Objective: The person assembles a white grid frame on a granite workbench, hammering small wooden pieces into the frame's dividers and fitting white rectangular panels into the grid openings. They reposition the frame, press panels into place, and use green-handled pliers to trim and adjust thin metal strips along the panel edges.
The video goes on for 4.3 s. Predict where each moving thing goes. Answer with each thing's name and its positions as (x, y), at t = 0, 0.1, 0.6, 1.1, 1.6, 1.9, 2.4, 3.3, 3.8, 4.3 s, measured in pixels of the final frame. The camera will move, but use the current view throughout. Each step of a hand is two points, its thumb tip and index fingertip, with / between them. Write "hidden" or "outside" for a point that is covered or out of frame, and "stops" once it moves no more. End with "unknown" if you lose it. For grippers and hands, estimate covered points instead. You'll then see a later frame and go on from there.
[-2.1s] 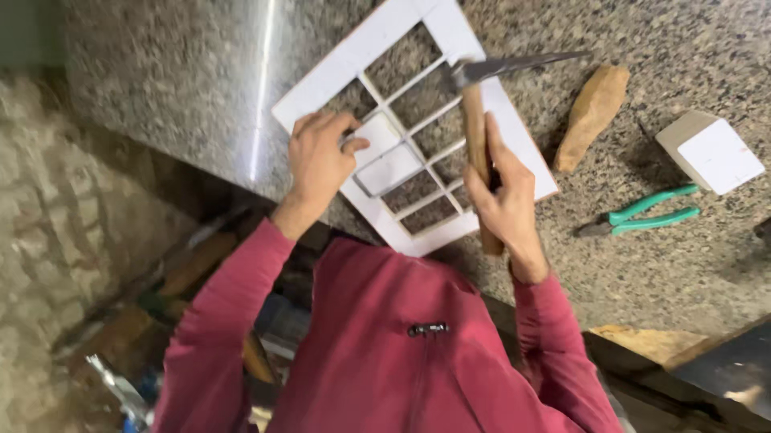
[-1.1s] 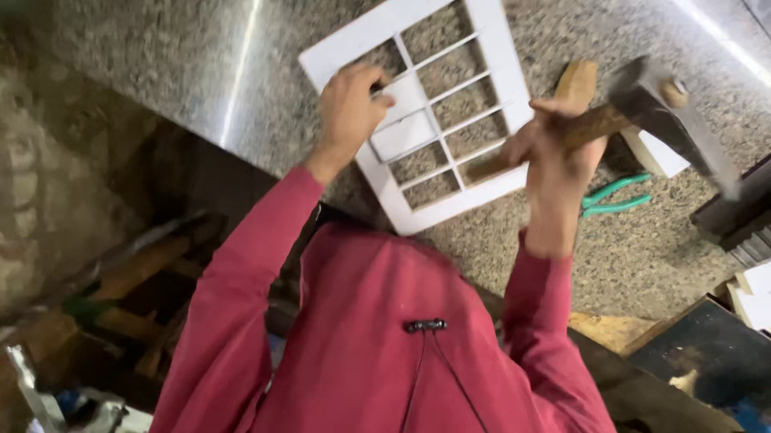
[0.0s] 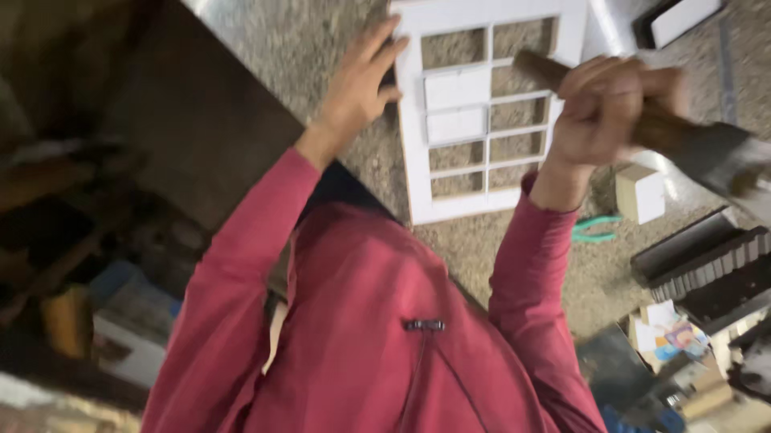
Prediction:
wooden-handled hammer: (651, 126) (635, 131) (543, 118) (529, 97) (541, 95) (596, 133) (642, 125) (604, 143) hidden hidden
right hand: (599, 77)/(592, 82) (586, 79)/(579, 84) (513, 91)/(519, 96) (522, 89)/(523, 97) (518, 73)/(524, 87) (535, 88)/(540, 94) (639, 90)/(616, 103) (637, 139)/(615, 117) unknown

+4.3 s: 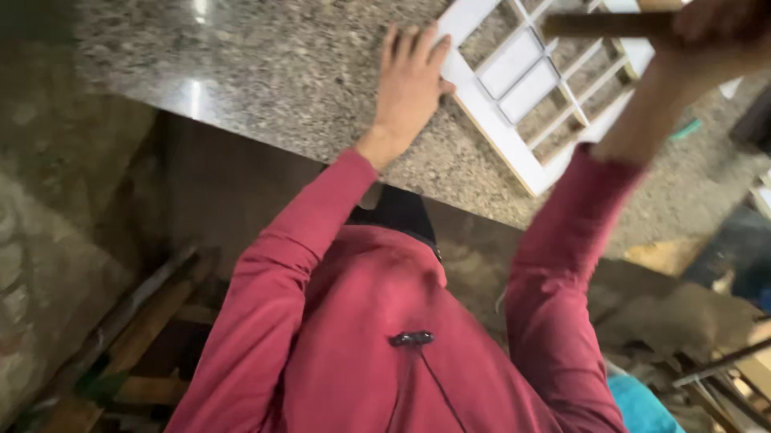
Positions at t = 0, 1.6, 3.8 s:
green-handled pliers: (684, 130) (684, 130) (503, 220)

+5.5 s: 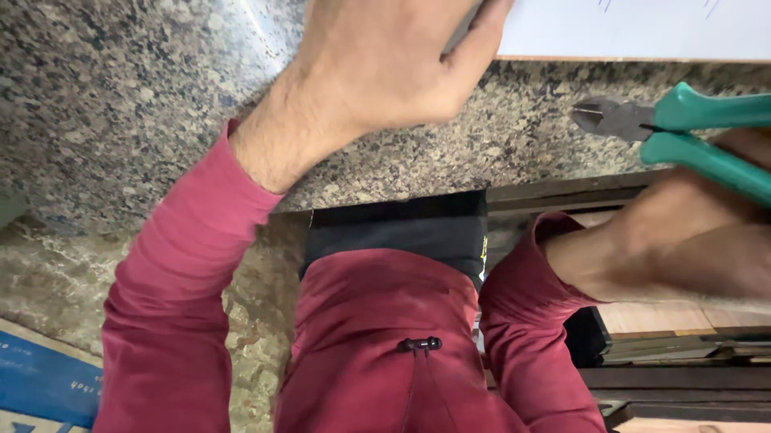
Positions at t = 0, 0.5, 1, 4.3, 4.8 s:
green-handled pliers: (687, 132) (744, 115) hidden hidden hidden

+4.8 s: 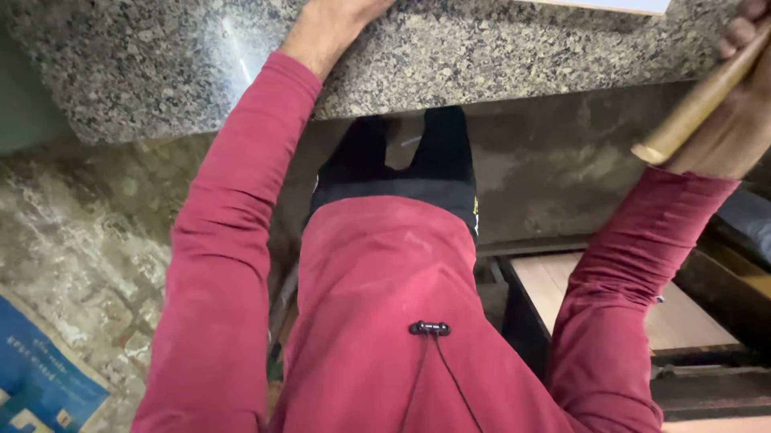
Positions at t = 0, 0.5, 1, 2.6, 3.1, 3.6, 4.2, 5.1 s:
white grid frame: hidden outside outside (383, 8) (387, 6) (414, 15) outside outside
wooden-handled hammer: (723, 84) (720, 103) (721, 103) hidden hidden hidden hidden hidden
green-handled pliers: hidden hidden outside hidden hidden (669, 68) (639, 28) (613, 15)
right hand: (764, 1)/(746, 14) (757, 14)/(734, 31) outside unknown

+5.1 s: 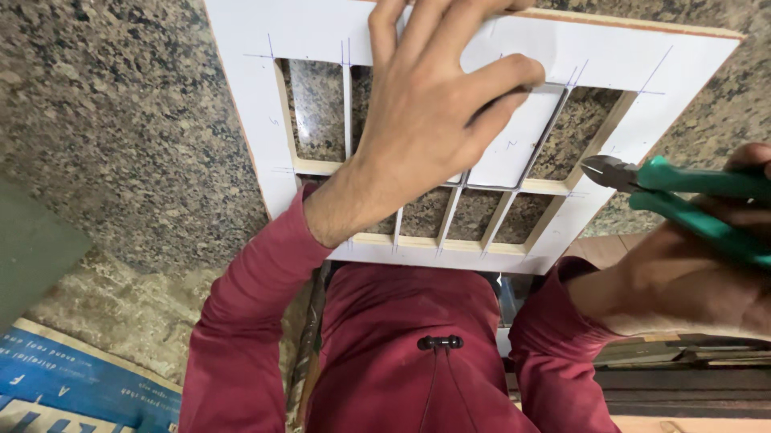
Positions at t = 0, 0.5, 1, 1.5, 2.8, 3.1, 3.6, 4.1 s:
white grid frame: (452, 162) (431, 127) (437, 162) (444, 197) (439, 201) (435, 201) (442, 196) (441, 194)
green-handled pliers: (675, 196) (710, 220) (729, 230) (708, 226) (616, 122) (621, 86) (662, 39) (524, 116)
left hand: (518, 100)/(530, 74) (474, 31)/(474, 7) unknown
right hand: outside outside outside outside (735, 174)/(686, 136) (724, 81)/(685, 45) outside/(731, 36) (654, 144)/(569, 96)

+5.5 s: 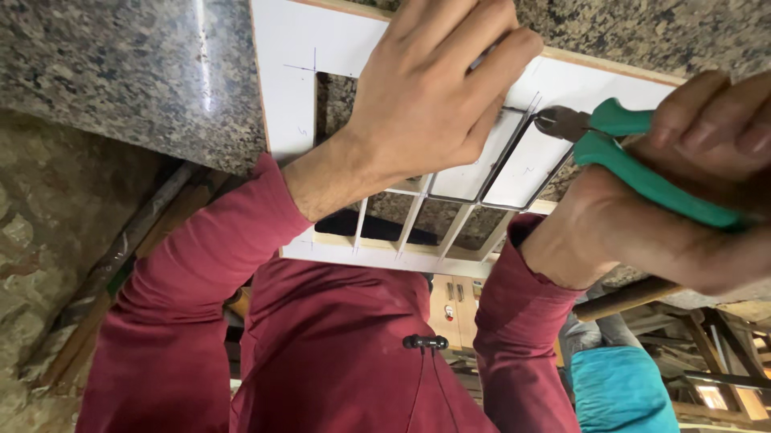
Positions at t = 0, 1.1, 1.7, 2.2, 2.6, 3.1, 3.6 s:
green-handled pliers: (626, 147) (632, 147) (630, 148) (632, 146) (656, 132) (663, 167) (643, 167)
left hand: (480, 82)/(515, 51) (484, 92)/(517, 52) (490, 83)/(522, 49) (483, 92)/(521, 49) (491, 70)/(522, 35) (493, 68)/(530, 29) (491, 69)/(529, 30)
right hand: outside/(731, 167) outside/(746, 163) outside/(770, 142) outside outside outside outside

